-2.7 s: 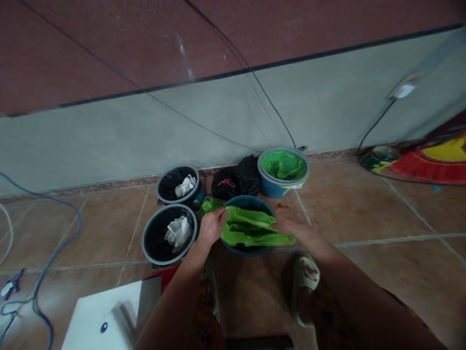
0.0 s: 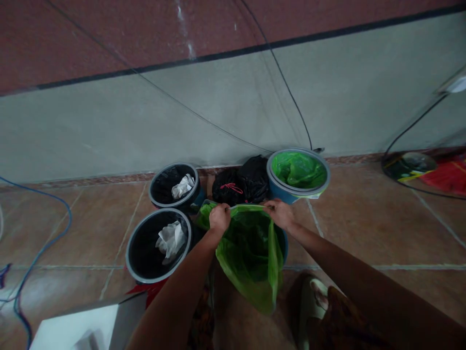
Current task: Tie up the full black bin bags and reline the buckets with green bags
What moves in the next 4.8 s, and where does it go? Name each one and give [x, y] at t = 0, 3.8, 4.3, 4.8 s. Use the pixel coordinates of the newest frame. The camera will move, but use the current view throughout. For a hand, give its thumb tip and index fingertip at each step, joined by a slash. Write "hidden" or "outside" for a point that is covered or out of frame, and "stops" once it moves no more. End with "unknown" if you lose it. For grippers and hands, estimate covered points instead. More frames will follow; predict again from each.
left hand: [228, 210]/[230, 210] [240, 277]/[235, 276] [239, 272]/[234, 275] [223, 257]/[212, 250]
right hand: [264, 208]/[262, 208] [284, 256]/[286, 261] unknown

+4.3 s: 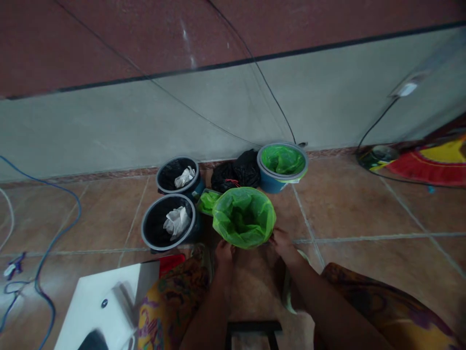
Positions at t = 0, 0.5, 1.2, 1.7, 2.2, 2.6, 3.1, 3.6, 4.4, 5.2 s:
left hand: [235, 240]/[231, 243] [221, 229]/[213, 225] [242, 224]/[241, 216] unknown

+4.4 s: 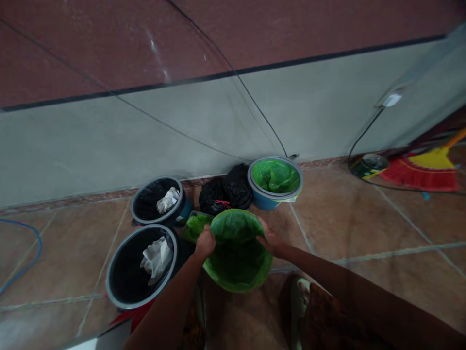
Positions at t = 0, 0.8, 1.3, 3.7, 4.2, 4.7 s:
grey bucket rim ring: [275, 177] [276, 177] [236, 234] [241, 251] stops
right hand: [258, 237]/[260, 217] [280, 196]/[280, 197] [267, 234]/[270, 238] [274, 258]/[285, 273] [269, 238]/[273, 243] [267, 238]/[269, 245]

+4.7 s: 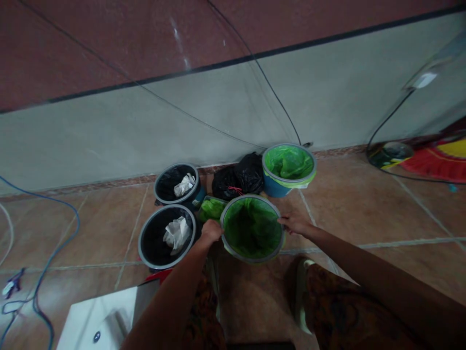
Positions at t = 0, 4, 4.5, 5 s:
left hand: [220, 231]/[220, 236] [228, 235]/[228, 235] [229, 234]/[229, 235] [231, 232]/[228, 230]

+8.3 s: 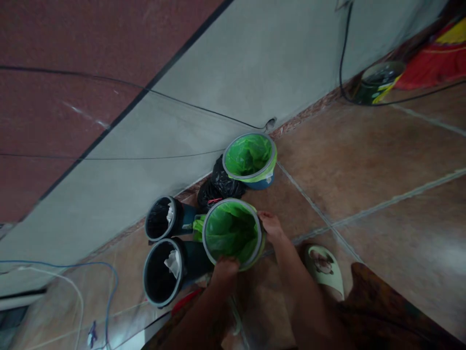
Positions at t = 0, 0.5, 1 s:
left hand: [235, 272]/[240, 272] [255, 250]/[252, 237] [261, 264]/[259, 260]
right hand: [256, 211]/[257, 215] [253, 210]/[253, 216] [251, 219]/[251, 214]

